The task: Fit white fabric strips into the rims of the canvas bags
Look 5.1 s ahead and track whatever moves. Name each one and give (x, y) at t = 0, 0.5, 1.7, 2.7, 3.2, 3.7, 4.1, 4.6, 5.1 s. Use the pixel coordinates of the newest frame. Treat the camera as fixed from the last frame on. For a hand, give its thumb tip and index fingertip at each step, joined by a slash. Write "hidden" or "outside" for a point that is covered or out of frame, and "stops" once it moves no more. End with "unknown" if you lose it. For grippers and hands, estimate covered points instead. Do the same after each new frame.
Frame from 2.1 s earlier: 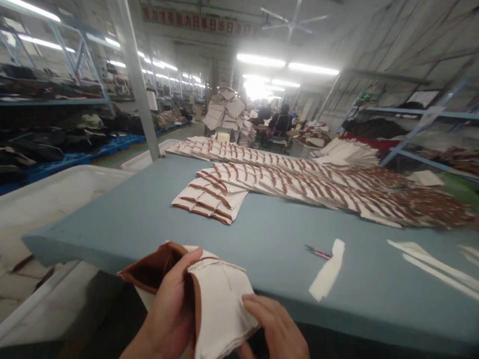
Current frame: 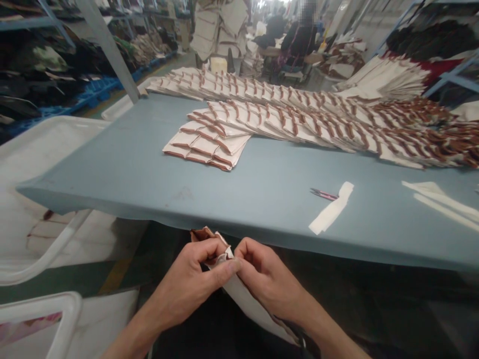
cream canvas bag with brown lining: (239, 291) (222, 279) (302, 267) (322, 260) (319, 261) (306, 260) (298, 261) (301, 267) (301, 269)
stack of white fabric strips: (333, 209) (333, 209) (333, 209) (340, 201) (338, 205) (329, 205) stops
left hand: (236, 259)/(220, 277) (226, 255)/(218, 276) (296, 233)/(289, 250) (322, 226)/(318, 221) (317, 223)/(308, 220) (303, 220)/(295, 216) (298, 222)/(297, 223) (297, 227)/(294, 230) (299, 228)/(296, 224)
right hand: (228, 257)/(242, 270) (228, 263)/(233, 275) (326, 238)/(333, 230) (336, 214)/(331, 220) (333, 217)/(325, 223) (316, 213)/(313, 215) (311, 214)/(308, 216) (306, 213)/(306, 217) (313, 215)/(305, 217)

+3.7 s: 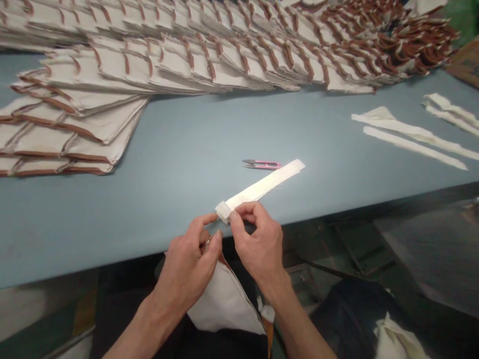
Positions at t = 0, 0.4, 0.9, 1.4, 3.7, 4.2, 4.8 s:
cream canvas bag with brown lining: (221, 302) (212, 305) (222, 305) (223, 307) (224, 283) (223, 284) outside
stack of white fabric strips: (262, 187) (255, 191) (254, 189) (256, 190) (250, 198) (246, 208) (246, 208)
single white fabric strip: hidden hidden hidden hidden (313, 159) (388, 91) hidden
left hand: (219, 232)/(217, 221) (216, 233)/(222, 229) (220, 238)/(222, 238) (222, 238)/(224, 228) (208, 241)/(216, 221) (210, 234)/(210, 210) outside/(218, 290)
right hand: (236, 214)/(235, 217) (228, 219)/(228, 221) (221, 220)/(224, 224) (232, 218)/(225, 222) (382, 109)/(366, 112) (403, 74)/(395, 89) unknown

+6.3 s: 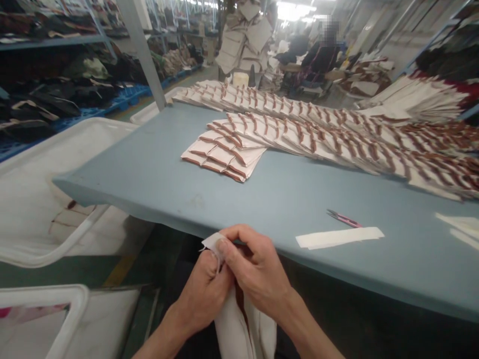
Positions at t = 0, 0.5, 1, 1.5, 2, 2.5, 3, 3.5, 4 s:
cream canvas bag with brown lining: (243, 324) (236, 326) (237, 324) (245, 298) (223, 298) (215, 299) (219, 296) (206, 299) (223, 320)
single white fabric strip: (215, 244) (265, 302) (254, 310) (286, 323) (246, 320) (238, 300) (240, 297) (230, 306) (240, 336)
left hand: (246, 250)/(252, 266) (204, 262)/(204, 296) (240, 326)/(235, 348) (245, 272)/(244, 289) (233, 299)/(240, 316) (217, 286)/(232, 291) (232, 292)/(233, 299) (216, 293)/(220, 304) (225, 310)/(227, 328)
right hand: (223, 239)/(218, 251) (280, 285)/(275, 304) (266, 290)/(259, 311) (279, 306)/(281, 341) (246, 307)/(245, 335) (240, 294)/(237, 312) (243, 290)/(240, 312) (228, 288)/(236, 299) (224, 294)/(243, 317)

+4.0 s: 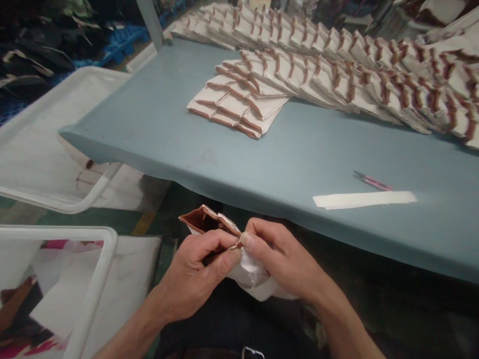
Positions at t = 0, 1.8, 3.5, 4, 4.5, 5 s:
cream canvas bag with brown lining: (236, 257) (256, 263) (249, 256) hidden (307, 254) (329, 277)
single white fabric strip: (253, 271) (254, 294) hidden hidden (228, 250) (247, 235)
right hand: (237, 235)/(255, 257) (264, 256)/(281, 285) (290, 238)/(287, 243) unknown

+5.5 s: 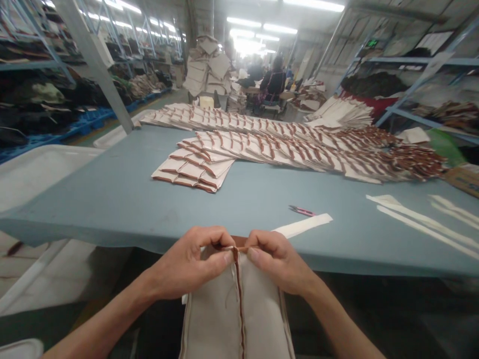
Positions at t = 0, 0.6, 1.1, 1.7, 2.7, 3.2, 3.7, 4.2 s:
cream canvas bag with brown lining: (236, 304) (205, 318) (212, 330) (215, 340) (210, 339) (206, 353) (210, 349) (220, 332)
left hand: (232, 254)/(226, 266) (220, 265)/(217, 277) (209, 269)/(208, 282) (203, 292)/(218, 296) (218, 290)/(205, 300) (216, 290)/(191, 314) (214, 282)/(194, 312) (195, 290)/(191, 294)
right hand: (244, 252)/(258, 262) (235, 256)/(233, 266) (233, 265)/(231, 272) (227, 296)/(234, 298) (229, 298)/(230, 311) (225, 302)/(228, 315) (224, 284)/(246, 291) (238, 297)/(243, 308)

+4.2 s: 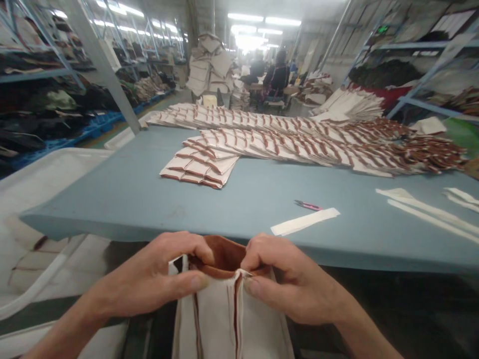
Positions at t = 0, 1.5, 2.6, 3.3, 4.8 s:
cream canvas bag with brown lining: (228, 309) (229, 324) (239, 329) (240, 330) (236, 329)
left hand: (205, 273)/(200, 277) (214, 272)/(214, 285) (223, 290)/(218, 301) (222, 274)/(224, 288) (236, 272)/(204, 281)
right hand: (245, 279)/(250, 289) (223, 274)/(237, 278) (238, 289)/(251, 296) (243, 277)/(248, 282) (233, 277)/(237, 290)

